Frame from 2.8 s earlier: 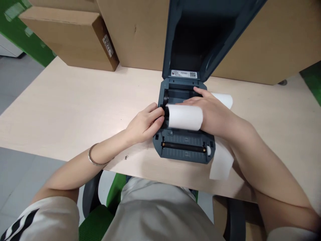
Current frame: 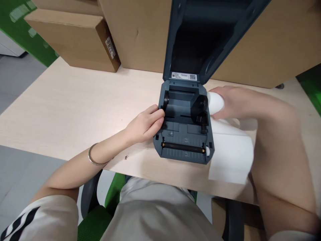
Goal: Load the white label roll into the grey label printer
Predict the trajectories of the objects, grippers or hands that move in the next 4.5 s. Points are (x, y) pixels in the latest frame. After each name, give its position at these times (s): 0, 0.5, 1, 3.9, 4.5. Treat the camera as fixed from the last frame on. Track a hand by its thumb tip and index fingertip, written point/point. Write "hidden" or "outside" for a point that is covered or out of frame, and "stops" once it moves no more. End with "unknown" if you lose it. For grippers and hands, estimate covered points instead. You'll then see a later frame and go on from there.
grey label printer with hinged lid: (186, 110) (186, 110) (186, 110) (194, 115) (190, 117)
large white label roll: (218, 101) (216, 95) (185, 100) hidden hidden
left hand: (162, 118)/(162, 124) (162, 118)/(161, 124) (162, 118)/(161, 124) (156, 160)/(172, 124) (166, 156)/(175, 147)

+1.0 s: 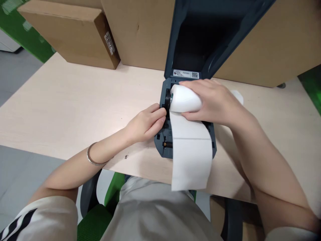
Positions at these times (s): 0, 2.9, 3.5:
grey label printer with hinged lid: (187, 109) (197, 114) (193, 116)
left hand: (163, 117)/(163, 123) (158, 160)/(173, 123) (167, 156)/(177, 147)
right hand: (185, 110)/(178, 86) (204, 109)/(195, 73) (198, 121)/(194, 81)

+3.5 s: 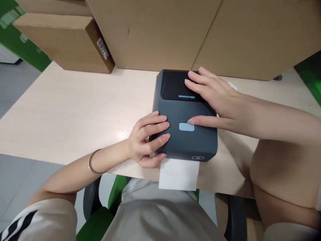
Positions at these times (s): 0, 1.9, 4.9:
grey label printer with hinged lid: (186, 115) (179, 108) (180, 110)
left hand: (162, 156)/(170, 146) (160, 126)/(164, 120) (160, 118)/(159, 119)
right hand: (191, 119)/(184, 81) (211, 69)/outside unknown

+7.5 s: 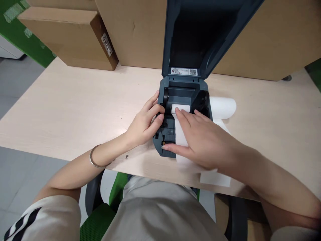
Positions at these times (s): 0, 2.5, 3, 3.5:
grey label printer with hinged lid: (185, 109) (184, 109) (185, 109) (190, 114)
left hand: (164, 116)/(164, 117) (179, 154)/(175, 161) (174, 170)/(171, 172) unknown
right hand: (162, 146)/(172, 110) (282, 21)/(237, 2) outside (209, 131)/(193, 87)

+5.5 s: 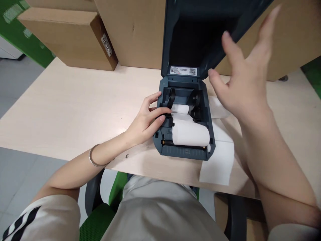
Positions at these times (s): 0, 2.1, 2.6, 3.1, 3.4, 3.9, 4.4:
large white label roll: (219, 107) (219, 107) (219, 105) (220, 102) (185, 100) (182, 100) (181, 102)
left hand: (163, 118)/(170, 113) (162, 117)/(163, 117) stops
right hand: (207, 76)/(215, 43) (229, 91)/(222, 90) unknown

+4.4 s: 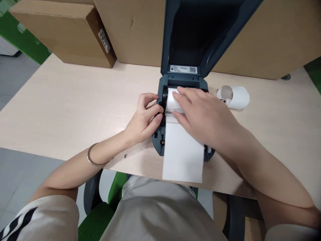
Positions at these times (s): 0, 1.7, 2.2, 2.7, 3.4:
grey label printer with hinged lid: (184, 108) (184, 108) (185, 106) (196, 111) (189, 113)
left hand: (161, 117)/(163, 115) (164, 139)/(175, 133) unknown

